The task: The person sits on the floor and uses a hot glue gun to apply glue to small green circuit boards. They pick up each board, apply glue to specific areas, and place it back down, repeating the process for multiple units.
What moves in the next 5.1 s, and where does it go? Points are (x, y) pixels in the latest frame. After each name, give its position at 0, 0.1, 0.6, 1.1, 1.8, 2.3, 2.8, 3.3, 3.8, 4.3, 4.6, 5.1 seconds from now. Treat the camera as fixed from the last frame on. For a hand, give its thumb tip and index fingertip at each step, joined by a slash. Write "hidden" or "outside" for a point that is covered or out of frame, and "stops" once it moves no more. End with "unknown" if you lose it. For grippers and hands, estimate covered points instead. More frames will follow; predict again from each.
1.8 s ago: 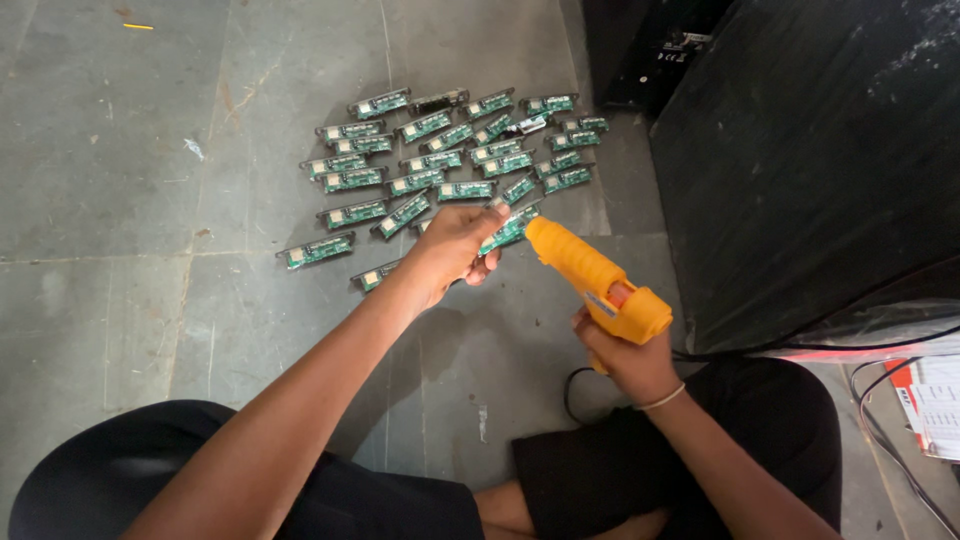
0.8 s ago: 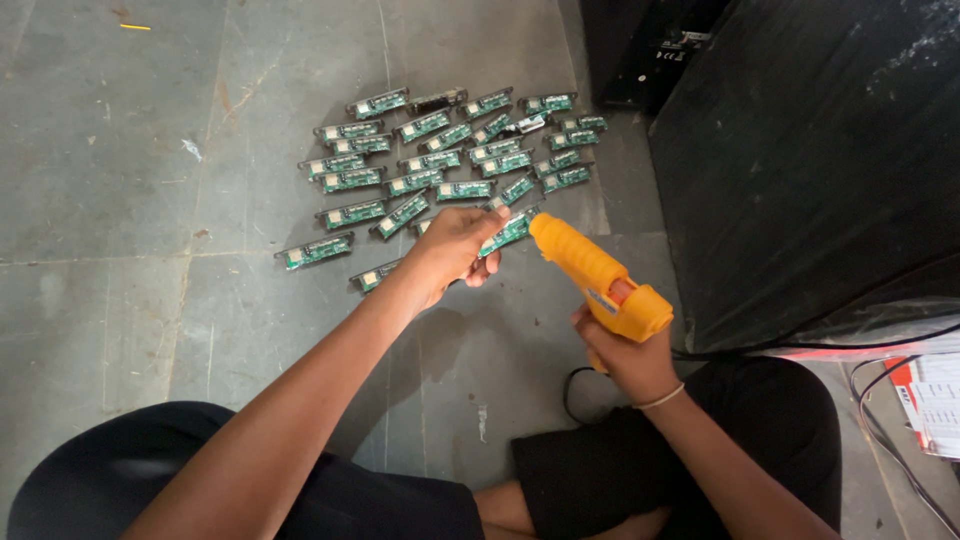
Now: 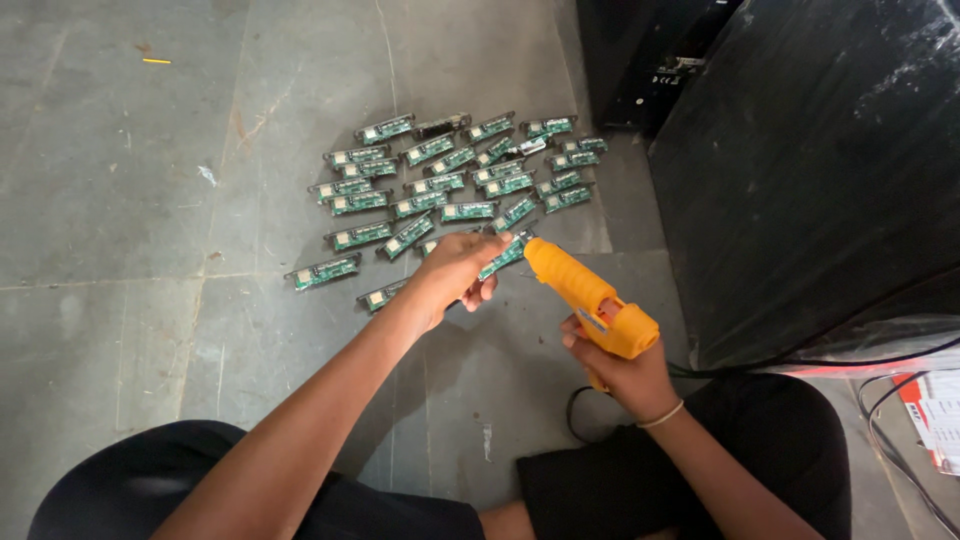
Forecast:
yellow hot glue gun: (597, 303) (598, 304) (604, 301) (601, 302) (607, 301) (614, 300) (619, 294) (622, 291) (617, 293) (616, 292) (620, 289) (664, 271)
small green circuit board in casing: (506, 256) (506, 257) (509, 250) (509, 254) (511, 255) (512, 255) (511, 255) (514, 253) (509, 251) (511, 253) (513, 251) (508, 236)
right hand: (570, 343)/(577, 319) (570, 343)/(577, 319) (577, 340)/(584, 316) (574, 340)/(581, 320) (580, 336)/(590, 317) (583, 335)/(593, 319) (595, 332)/(597, 303) (598, 332)/(598, 308) (589, 335)/(596, 315) (590, 336)/(592, 319) (593, 326)/(598, 300) (630, 302)/(641, 267)

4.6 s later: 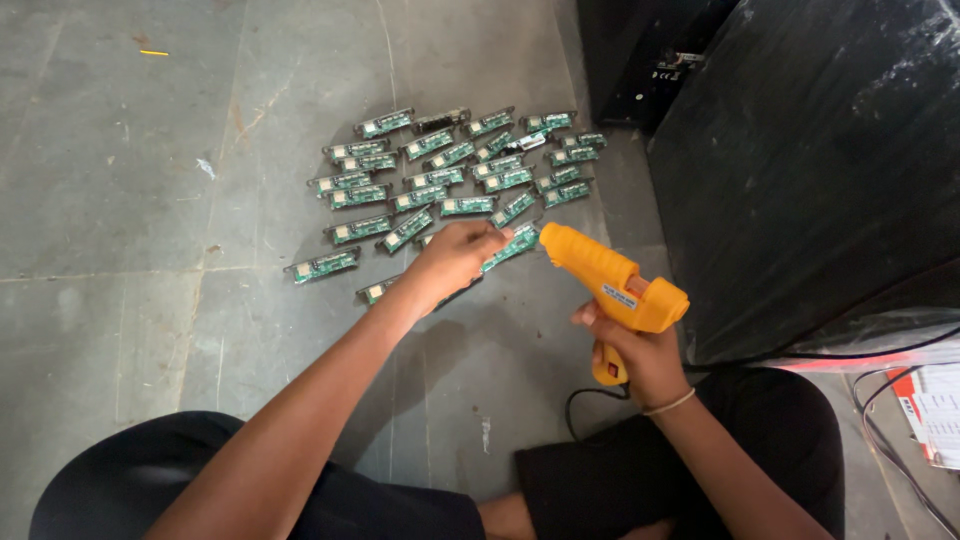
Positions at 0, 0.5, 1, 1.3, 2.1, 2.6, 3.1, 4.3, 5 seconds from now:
yellow hot glue gun: (618, 283) (662, 265) (620, 291) (617, 292) (610, 298) (610, 298) (614, 297) (626, 290) (628, 289)
small green circuit board in casing: (511, 246) (507, 230) (513, 228) (512, 228) (496, 226) (494, 224) (498, 222) (517, 235) (519, 247)
left hand: (510, 234)/(496, 260) (500, 227)/(501, 242) (507, 248)/(507, 222) (505, 248)/(504, 223) (498, 241)/(498, 208) (497, 238)/(496, 206) (498, 237)/(498, 204) (508, 251)/(515, 225) (512, 257)/(519, 240)
right hand: (592, 320)/(596, 294) (628, 296)/(639, 262) (587, 326)/(593, 300) (585, 328)/(589, 303) (576, 332)/(586, 318) (578, 331)/(589, 316) (579, 331)/(591, 319) (592, 331)/(596, 318) (593, 328)/(600, 311)

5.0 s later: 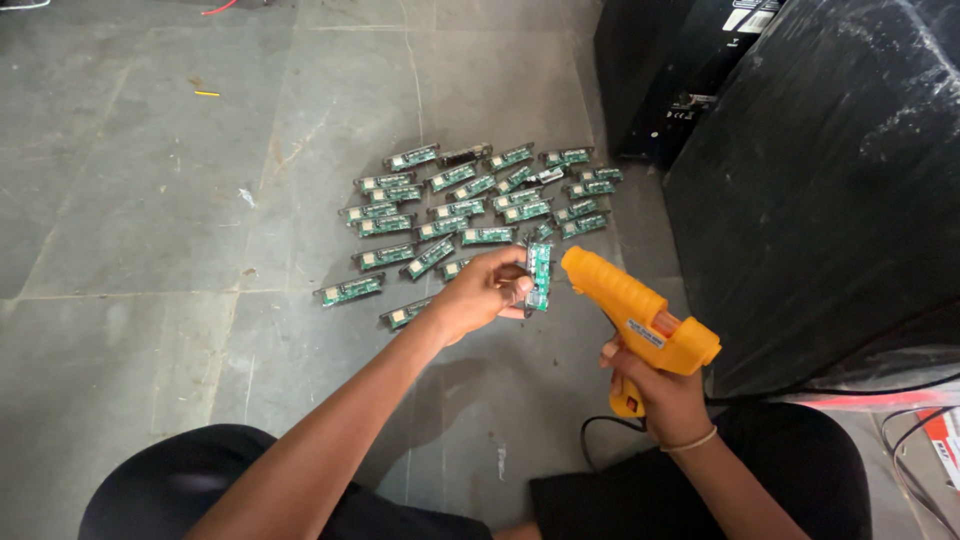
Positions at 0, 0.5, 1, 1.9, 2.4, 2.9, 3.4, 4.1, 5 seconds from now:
yellow hot glue gun: (643, 316) (654, 306) (619, 333) (612, 334) (615, 332) stops
small green circuit board in casing: (537, 274) (523, 263) (500, 230) (505, 233) (506, 233) (505, 232) (505, 234) (500, 222) (502, 226)
left hand: (530, 284)/(537, 268) (520, 268)/(521, 255) (495, 229)/(501, 243) (500, 229)/(508, 244) (500, 231)/(509, 245) (497, 229)/(506, 242) (496, 231)/(508, 240) (495, 236)/(508, 221) (497, 240)/(510, 225)
right hand: (610, 355)/(617, 338) (618, 342)/(623, 324) (589, 365)/(595, 347) (583, 367)/(593, 355) (586, 363)/(595, 353) (586, 364)/(596, 350) (585, 364)/(596, 354) stops

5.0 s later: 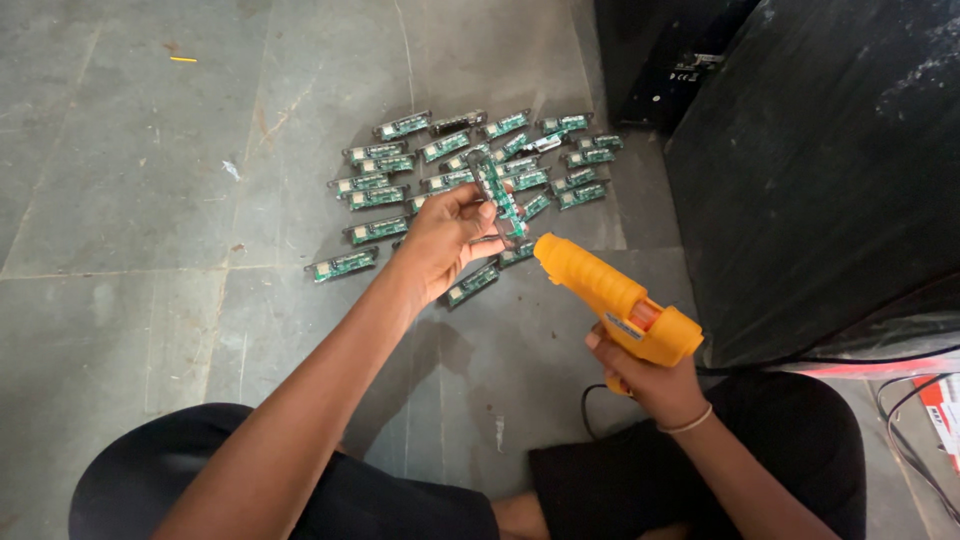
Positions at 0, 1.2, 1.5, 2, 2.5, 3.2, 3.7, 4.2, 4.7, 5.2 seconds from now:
yellow hot glue gun: (622, 306) (802, 248) (901, 261) (772, 244) (748, 241) (746, 243) (685, 264) (629, 297) (619, 299) (635, 292)
small green circuit board in casing: (499, 195) (456, 225) (362, 177) (560, 225) (608, 219) (616, 229) stops
left hand: (495, 210)/(508, 195) (442, 232)/(444, 215) (352, 207)/(341, 191) (528, 231)/(541, 215) (587, 222)/(589, 222) (581, 220)/(581, 217) (565, 295)/(574, 290) (565, 416)/(564, 398) (568, 442)/(593, 413) (564, 442)/(595, 421)
right hand: (592, 343)/(602, 332) (800, 259)/(789, 223) (884, 297)/(866, 235) (763, 258)/(760, 229) (735, 253)/(726, 221) (746, 257)/(731, 225) (672, 286)/(674, 255) (613, 312)/(615, 315) (596, 326)/(614, 327) (624, 332)/(671, 300)

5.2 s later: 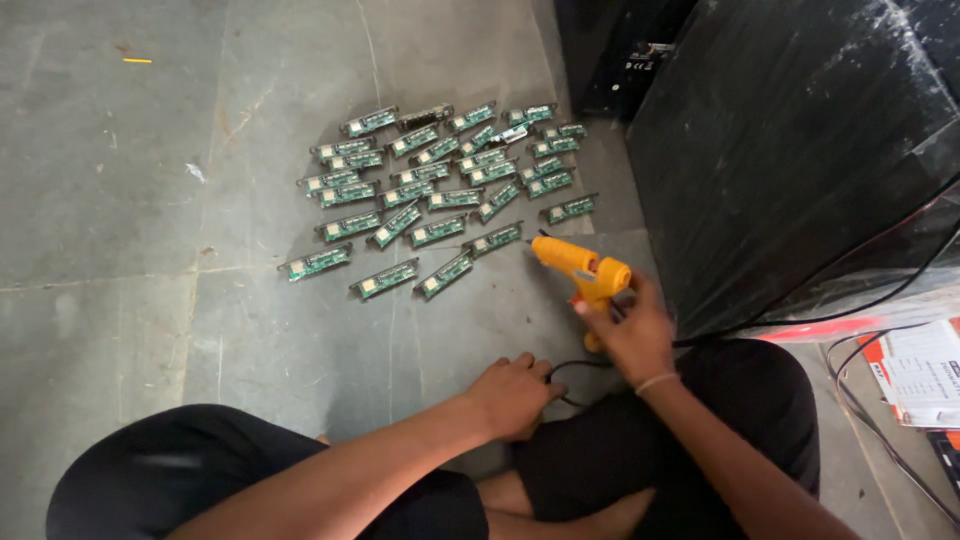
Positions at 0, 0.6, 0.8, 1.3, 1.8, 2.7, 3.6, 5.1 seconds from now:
yellow hot glue gun: (590, 273) (610, 267) (610, 267) (608, 270) (584, 274) (568, 283) stops
left hand: (528, 417)/(557, 397) (529, 418)/(554, 395) (528, 421)/(554, 396) (529, 422)/(550, 400) (533, 425)/(555, 411) (538, 438)/(555, 425) (543, 442)/(566, 410) (543, 443)/(569, 417)
right hand: (580, 311)/(623, 280) (816, 404)/(832, 397) (685, 316)/(710, 287) (614, 291)/(637, 267) (586, 293)/(599, 260) (564, 306)/(568, 263) (564, 307)/(568, 266) (557, 296)/(577, 258)

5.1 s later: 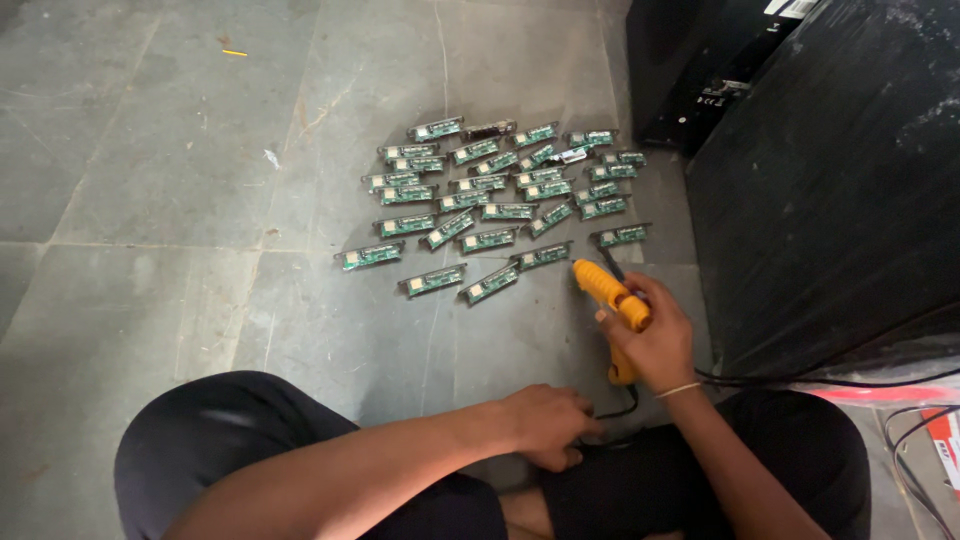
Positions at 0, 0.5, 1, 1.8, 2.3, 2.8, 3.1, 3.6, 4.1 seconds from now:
right hand: (602, 314)/(627, 278) (595, 331)/(614, 281) (601, 321)/(625, 274) (642, 292)/(644, 268) stops

